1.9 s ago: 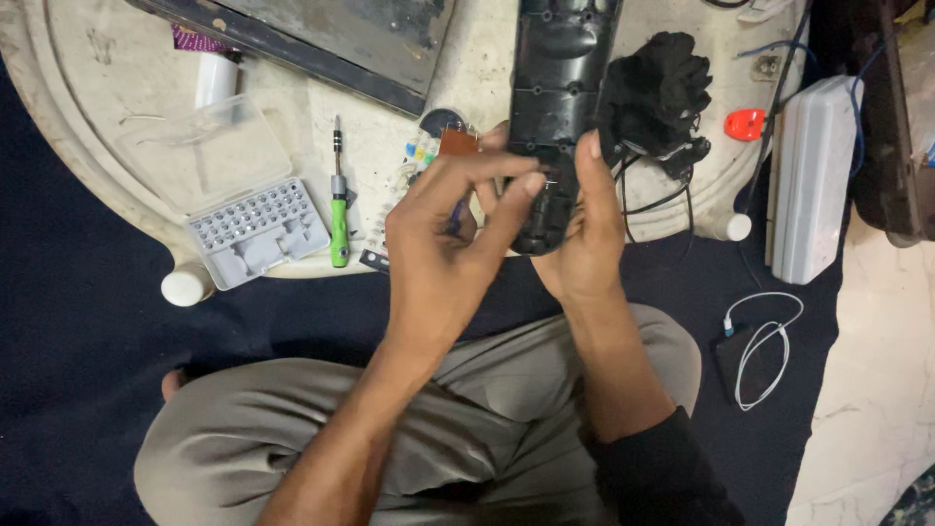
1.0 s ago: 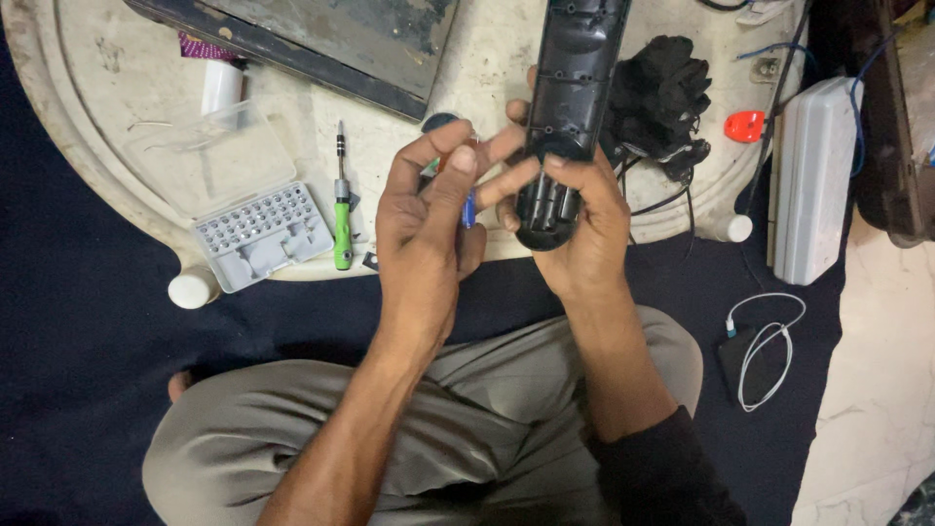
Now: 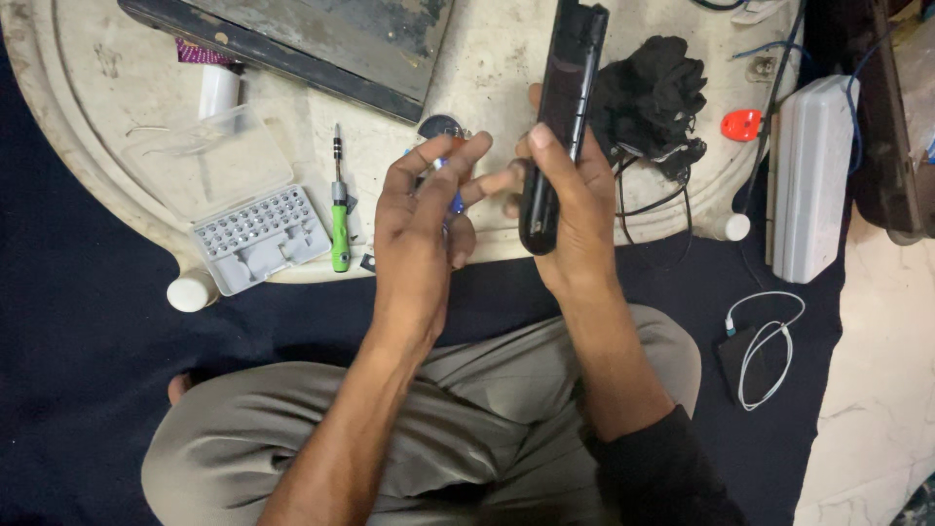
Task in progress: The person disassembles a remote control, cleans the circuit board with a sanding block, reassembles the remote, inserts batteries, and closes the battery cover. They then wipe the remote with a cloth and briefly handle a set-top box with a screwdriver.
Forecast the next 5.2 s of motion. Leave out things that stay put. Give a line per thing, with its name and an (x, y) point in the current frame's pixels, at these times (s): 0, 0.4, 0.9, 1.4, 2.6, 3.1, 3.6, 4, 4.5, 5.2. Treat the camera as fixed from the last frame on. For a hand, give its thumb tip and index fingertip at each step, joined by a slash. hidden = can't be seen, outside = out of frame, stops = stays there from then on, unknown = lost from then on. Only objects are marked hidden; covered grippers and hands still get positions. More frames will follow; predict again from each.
black remote back shell: (562, 120) (549, 116) (567, 127) (555, 114) (570, 96) (557, 98) (546, 103) (544, 148) (526, 163) (523, 165)
blue AAA battery: (440, 165) (426, 181) (461, 161) (499, 188) (497, 191) (470, 174) (476, 187) hidden hidden (480, 153)
blue AAA battery: (456, 203) (437, 219) (461, 197) (415, 189) (435, 181) (437, 179) (464, 202) (486, 220) (513, 243) (513, 243)
small black battery cover: hidden hidden hidden hidden hidden hidden (417, 188) (417, 188) (424, 178) (473, 203)
left hand: (443, 167)/(447, 145) (432, 180)/(436, 152) (459, 163)/(461, 138) (468, 167)/(457, 150) (466, 160)/(480, 155) (454, 163)/(469, 140) (467, 206)/(471, 166) (478, 216)/(479, 200) (487, 213)/(480, 184) (453, 196)/(444, 177)
right hand: (542, 129)/(535, 89) (534, 152)/(520, 98) (613, 144)/(491, 112) (614, 122)/(519, 89) (616, 141)/(540, 126) (606, 112)/(518, 97) (589, 117)/(532, 89) (565, 153)/(519, 142) (538, 164)/(507, 158) (530, 165)/(515, 158)

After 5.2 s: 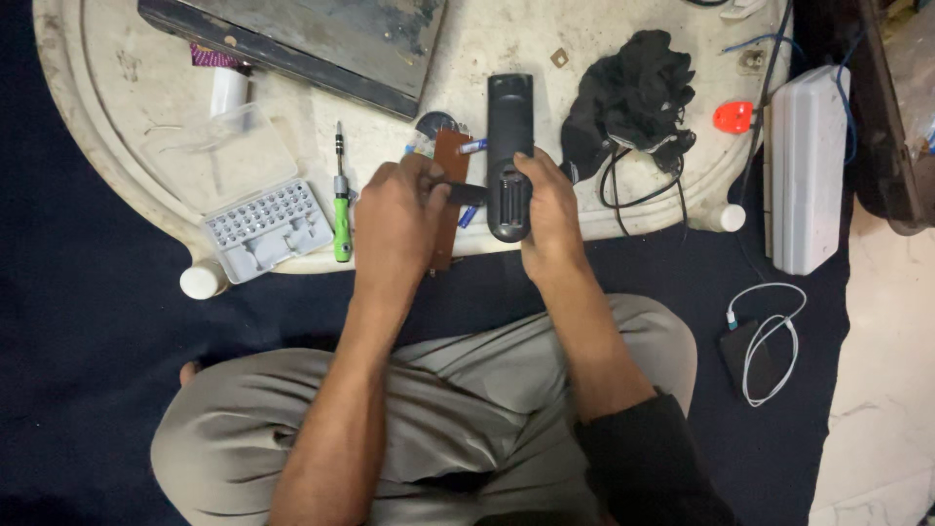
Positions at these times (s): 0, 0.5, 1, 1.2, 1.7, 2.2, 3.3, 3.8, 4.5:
black remote back shell: (510, 155) (502, 141) (492, 159) (484, 162) (474, 100) stops
green and brown circuit board: (446, 199) (450, 175) (460, 167) (431, 183) (477, 190) (452, 172) (466, 220) (485, 230) (434, 224)
black cloth: (633, 102) (633, 102) (633, 102) (633, 102) (632, 95) (549, 128) (512, 137) (527, 147) (517, 159)
small black battery cover: (465, 193) hidden hidden hidden (531, 182) hidden hidden hidden hidden
left hand: (445, 186)/(436, 168) (448, 173)/(441, 155) (457, 180)/(439, 166) (424, 153)/(424, 153) (441, 131)/(520, 140) (407, 119)/(462, 92) (432, 145)/(483, 131) (446, 156)/(509, 139) (381, 123)/(462, 111)
right hand: (521, 158)/(508, 152) (515, 151)/(508, 135) (493, 166)/(500, 132) (499, 159)/(503, 124) (570, 158)/(595, 107) (525, 196)/(541, 172) (479, 166)/(481, 85) (505, 158)/(514, 78) (563, 155)/(562, 96)

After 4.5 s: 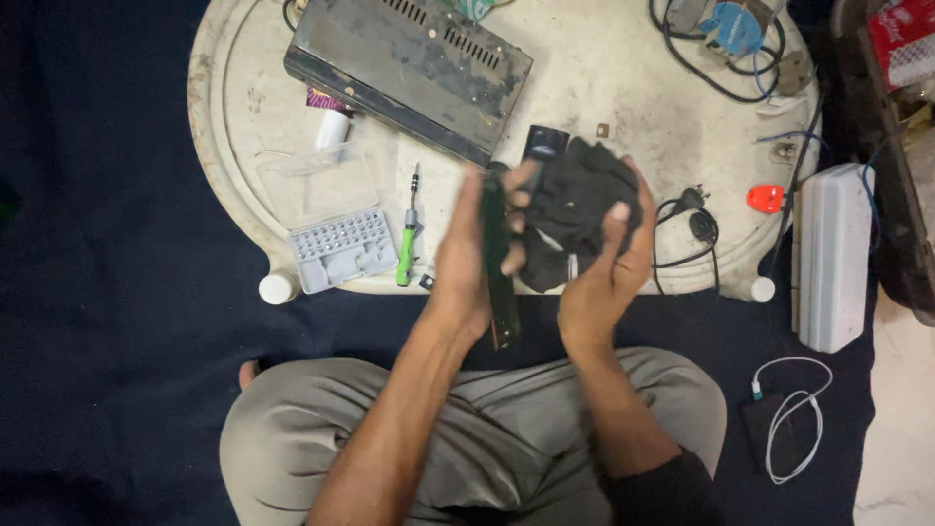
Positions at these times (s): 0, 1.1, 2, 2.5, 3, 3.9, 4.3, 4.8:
green and brown circuit board: (498, 259) (452, 228) (507, 223) (641, 169) (560, 154) (551, 200) (542, 194) (577, 172)
black cloth: (576, 212) (517, 248) (502, 294) (494, 213) (554, 217) (537, 205) (556, 208) (583, 219)
left hand: (468, 170)/(531, 168) (382, 151)/(479, 130) (434, 156)/(495, 148) (439, 210)/(437, 179) (520, 227)/(536, 189) (495, 219)/(517, 150) (514, 231)/(551, 168) (525, 224)/(523, 175)
right hand: (622, 210)/(622, 163) (498, 302)/(479, 273) (513, 225)/(500, 210) (638, 186)/(617, 152) (583, 206)/(545, 182) (574, 214)/(543, 198) (576, 213)/(550, 191) (588, 204)/(563, 182)

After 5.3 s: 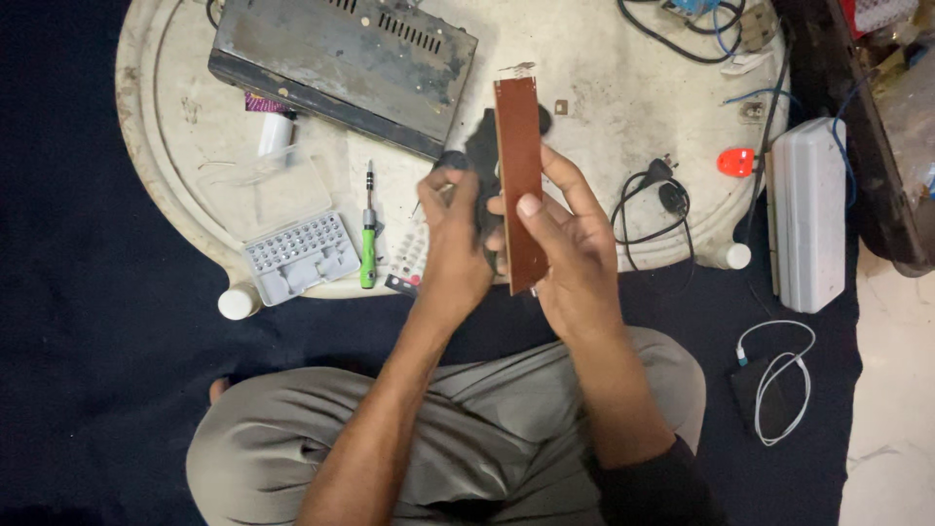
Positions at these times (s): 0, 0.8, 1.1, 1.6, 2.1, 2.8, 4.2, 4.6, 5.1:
black remote back shell: (488, 146) (488, 146) (501, 177) (496, 177) (515, 134) (521, 139) (504, 134) (557, 127) (529, 126)
green and brown circuit board: (520, 184) (513, 183) (455, 182) (449, 179) (461, 164) (491, 160) (446, 175) (510, 160) (497, 157)
black cloth: (489, 183) (603, 174) stops
left hand: (480, 225)/(474, 169) (506, 194)/(512, 180) (447, 180)/(456, 173) (443, 186)/(449, 174) (469, 183)/(465, 167) (475, 177)/(492, 166) (467, 180)/(463, 169) (474, 191)/(478, 184) (474, 203)/(475, 189)
right hand: (525, 203)/(528, 149) (531, 200)/(521, 175) (501, 207)/(522, 170) (490, 207)/(504, 191) (529, 177)/(516, 160) (575, 153)/(521, 162) (509, 182)/(509, 162) (559, 153)/(570, 148) (545, 161)/(530, 152)

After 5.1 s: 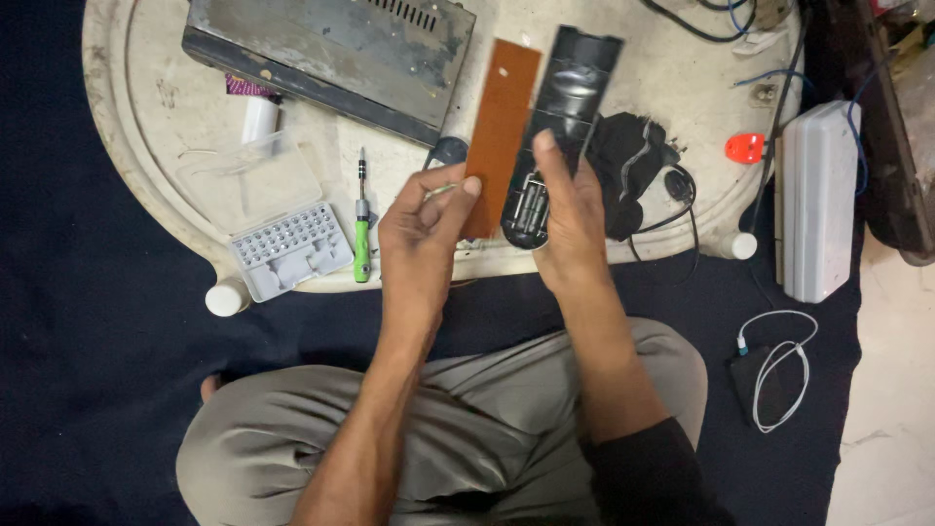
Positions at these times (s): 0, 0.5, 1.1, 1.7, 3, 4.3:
black remote back shell: (558, 134) (547, 134) (553, 131) (540, 133) (525, 146) (539, 143)
green and brown circuit board: (497, 140) (469, 146) (518, 135) (530, 133) (521, 146) (536, 129)
left hand: (471, 190)/(472, 174) (473, 192)/(452, 190) (528, 216)/(498, 159) (532, 214)/(513, 152) (503, 197)/(489, 135) (509, 234)/(504, 216)
right hand: (548, 144)/(532, 133) (595, 129)/(512, 112) (581, 140)/(511, 128) (578, 147)/(515, 118) (569, 144)/(502, 119) (580, 129)/(521, 117)

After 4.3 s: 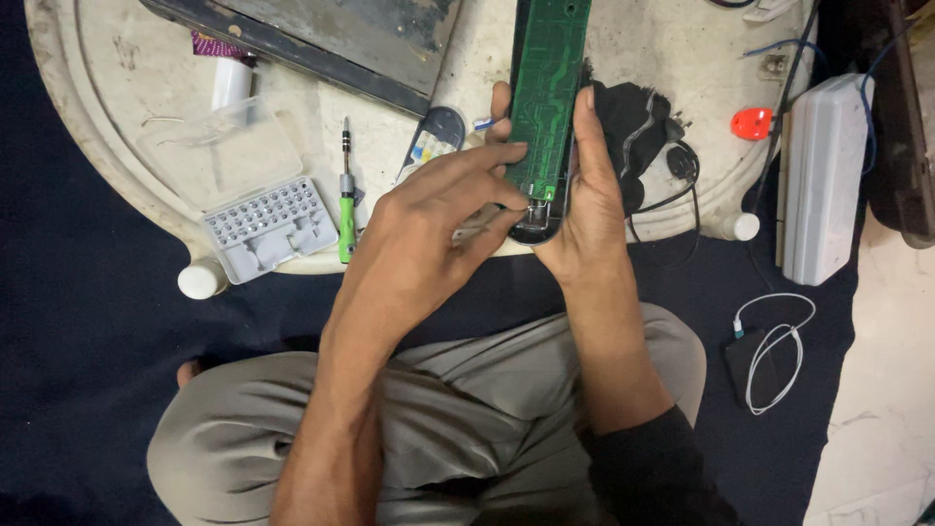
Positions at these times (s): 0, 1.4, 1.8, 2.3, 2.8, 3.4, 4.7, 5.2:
black remote back shell: (548, 111) (538, 113) (537, 109) (534, 114) (546, 111) (552, 108) (574, 109) (574, 108)
green and brown circuit board: (548, 95) (538, 107) (533, 103) (532, 108) (543, 105) (549, 102) (571, 105) (572, 105)
left hand: (515, 216)/(510, 196) (512, 251)/(517, 223) (521, 260)/(534, 227) (525, 255)/(538, 224) (513, 242)/(550, 220) (515, 249)/(554, 226) (536, 260)/(546, 227) (535, 261)/(550, 223)
right hand: (594, 97)/(529, 80) (588, 99)/(520, 86) (591, 95)/(518, 85) (583, 96)/(518, 94) (603, 88)/(533, 88) (606, 97)/(530, 87) (631, 97)/(550, 88) (636, 96)/(561, 87)

